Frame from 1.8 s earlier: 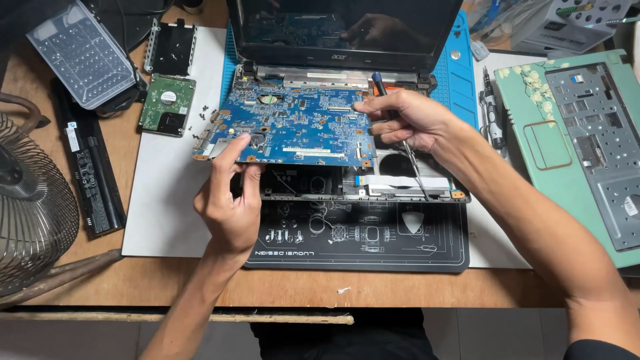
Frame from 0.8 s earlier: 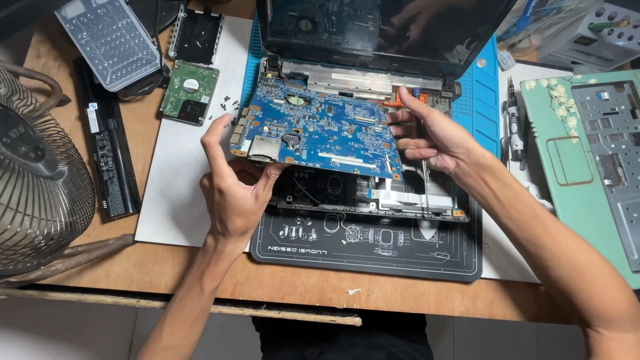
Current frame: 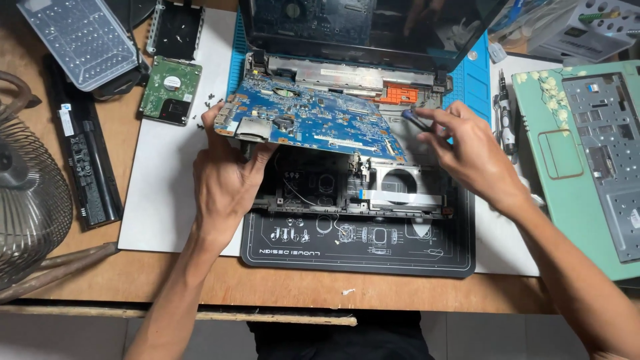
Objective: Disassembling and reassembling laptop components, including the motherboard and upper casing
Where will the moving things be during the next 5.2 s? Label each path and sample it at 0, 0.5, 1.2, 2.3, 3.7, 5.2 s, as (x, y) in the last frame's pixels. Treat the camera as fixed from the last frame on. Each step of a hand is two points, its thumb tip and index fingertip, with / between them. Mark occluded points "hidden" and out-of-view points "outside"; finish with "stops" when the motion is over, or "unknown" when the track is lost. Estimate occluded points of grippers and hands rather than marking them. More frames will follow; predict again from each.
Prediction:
slim black screwdriver: (435, 133) (421, 144) (429, 137) stops
thin white antenna wire: (298, 196) (298, 196) (298, 196) (300, 192) (300, 192) (301, 181)
left hand: (272, 140)/(227, 113) (269, 148)/(228, 115) (269, 148)/(228, 117) (274, 150)/(266, 139) (279, 153)/(274, 136) (260, 147)/(224, 101)
right hand: (425, 138)/(415, 110) (398, 146)/(399, 135) (356, 208)/(362, 191) (331, 208)/(331, 203) (337, 211)/(331, 201) (353, 235)/(363, 238)

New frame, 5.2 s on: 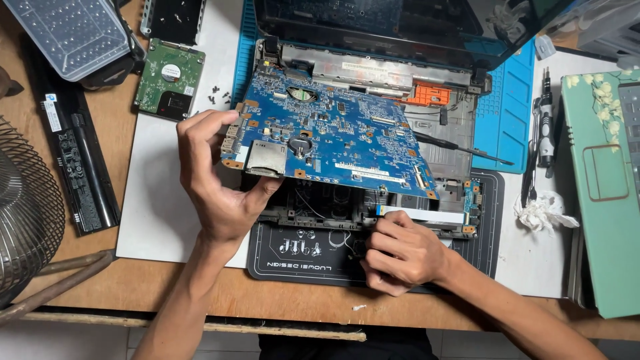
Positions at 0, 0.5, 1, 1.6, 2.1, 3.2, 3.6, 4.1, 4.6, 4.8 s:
blue laptop motherboard: (325, 135) (327, 134) (327, 133) (327, 132) (327, 132) (331, 124) (331, 116) (343, 102) (356, 80) (357, 67)
slim black screwdriver: (458, 149) (458, 149) (458, 149) (458, 149) (458, 149) (480, 148) (505, 134) (571, 7) (530, 20) (529, 24)
open Acer laptop chassis with screen: (370, 84) (370, 84) (370, 84) (370, 84) (370, 84) (373, 84) (381, 75) (376, 62) (373, 71) (376, 71)
left hand: (275, 179)/(233, 116) (275, 182)/(235, 118) (276, 181)/(235, 119) (277, 183)/(234, 121) (277, 186)/(233, 121) (277, 136)/(229, 101) (280, 125)/(230, 102) (277, 107)/(229, 93) (279, 77)/(226, 74) (278, 58)/(224, 62)
right hand: (369, 259)/(381, 262) (369, 263)/(380, 266) (370, 269)/(380, 267) (366, 272)/(377, 267) (363, 277)/(378, 270) (465, 148)/(462, 139) (515, 122)/(507, 117) (537, 3)/(541, 6) (508, 6)/(517, 3) (506, 7)/(519, 8)

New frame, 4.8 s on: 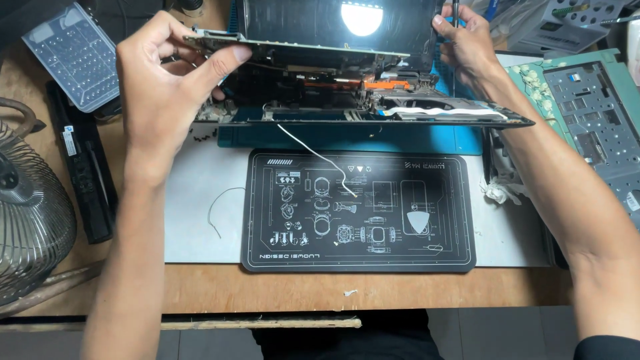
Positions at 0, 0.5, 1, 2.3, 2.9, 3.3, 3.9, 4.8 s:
blue laptop motherboard: (305, 53) (312, 46) (291, 50) (297, 117) (294, 115) (291, 109) (287, 116) (292, 29)
slim black screwdriver: (456, 30) (453, 25) (451, 18) (483, 29) (469, 135) (441, 140) (426, 130) (426, 130)
open Acer laptop chassis with screen: (338, 78) (341, 78) (345, 68) (335, 89) (328, 87) stops
left hand: (245, 50)/(206, 57) (240, 33)/(216, 37) (238, 33)/(206, 37) (258, 145)/(218, 116) (256, 142)/(218, 110) (252, 143)/(220, 111) (253, 146)/(227, 136) (265, 168)/(252, 168)
right hand: (435, 19)/(444, 19) (434, 20)/(443, 25) (434, 19)/(443, 24) (454, 34)/(467, 27) (464, 130)/(465, 121) (439, 137)/(453, 111) (367, 137)/(344, 128) (347, 18)/outside

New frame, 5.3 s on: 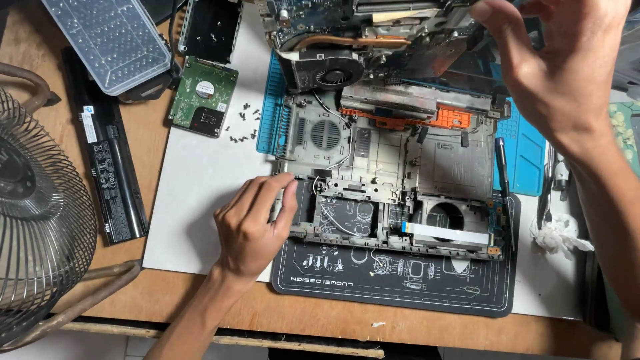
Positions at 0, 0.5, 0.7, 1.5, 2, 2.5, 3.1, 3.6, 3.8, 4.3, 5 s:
blue laptop motherboard: (375, 25) (378, 28) (380, 26) (387, 43) (382, 45) (384, 46) (378, 44) (378, 44) (379, 42) (377, 40) (381, 23)
thin white antenna wire: (330, 217) (330, 217) (327, 211) (329, 212) (305, 169) (304, 159) (322, 138) (326, 142) (327, 141) (333, 146) (317, 136)
left hand: (291, 184)/(290, 180) (299, 188)/(301, 181) (308, 190)/(311, 177) (313, 193)/(317, 176) (280, 193)/(284, 174) (287, 191)/(276, 177) (302, 154)/(290, 146) (313, 163)/(304, 159) (315, 166)/(306, 162) (327, 178)/(320, 175) (291, 155)/(301, 140)
right hand: outside (472, 6)/outside (469, 12)/outside (456, 41)/(553, 13) (459, 44)/(568, 17) (458, 47)/(567, 17) (453, 45)/(558, 12) (453, 44)/(559, 12) (453, 44)/(552, 13) (453, 38)/(554, 12) (465, 17)/outside

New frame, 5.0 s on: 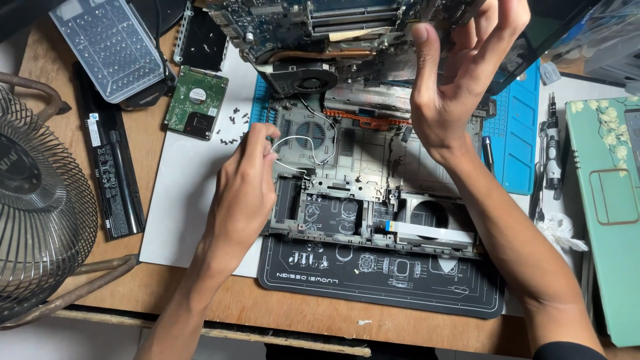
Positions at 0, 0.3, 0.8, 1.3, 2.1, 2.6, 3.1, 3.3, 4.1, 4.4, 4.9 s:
blue laptop motherboard: (345, 30) (342, 27) (348, 24) (351, 12) (350, 18) stops
thin white antenna wire: (294, 138) (316, 156) (296, 160) (296, 160) (296, 156) (298, 153) (293, 152) (294, 154) (309, 211) (313, 212) (310, 203)
left hand: (272, 157)/(279, 142) (266, 174)/(312, 150) (308, 256)/(300, 252) (328, 262)/(323, 218) (317, 238)/(322, 196) (306, 243)/(311, 194) (311, 223)/(320, 192) (299, 240)/(315, 202) (309, 317)/(316, 303) (305, 308)/(319, 279) (300, 178)/(307, 163)
right hand: (425, 22)/outside (425, 16)/outside (424, 9)/outside outside outside outside outside outside outside outside (426, 2)/outside

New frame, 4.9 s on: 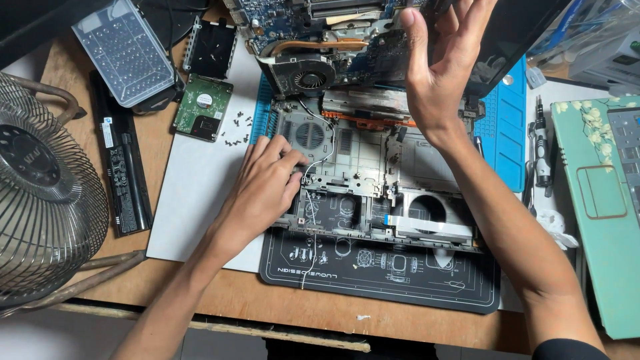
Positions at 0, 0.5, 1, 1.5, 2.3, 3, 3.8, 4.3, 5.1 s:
blue laptop motherboard: (342, 26) (342, 29) (342, 31) (342, 36) (342, 36) (337, 77) (337, 166) stops
thin white antenna wire: (310, 200) (311, 200) (311, 201) (312, 204) (311, 204) (319, 256) stops
left hand: (300, 175)/(306, 161) (287, 175)/(294, 169) (288, 185)/(311, 172) (282, 188)/(309, 169) (301, 182)/(315, 164) (298, 199)/(307, 176) (279, 233)/(272, 233) (254, 214)/(253, 213) (269, 222)/(263, 202)
right hand: (411, 9)/outside (410, 14)/outside (409, 18)/outside (408, 24)/outside (408, 25)/outside (405, 70)/(459, 45) (397, 203)/(387, 201) (396, 199)/(388, 210) (401, 199)/(385, 208)

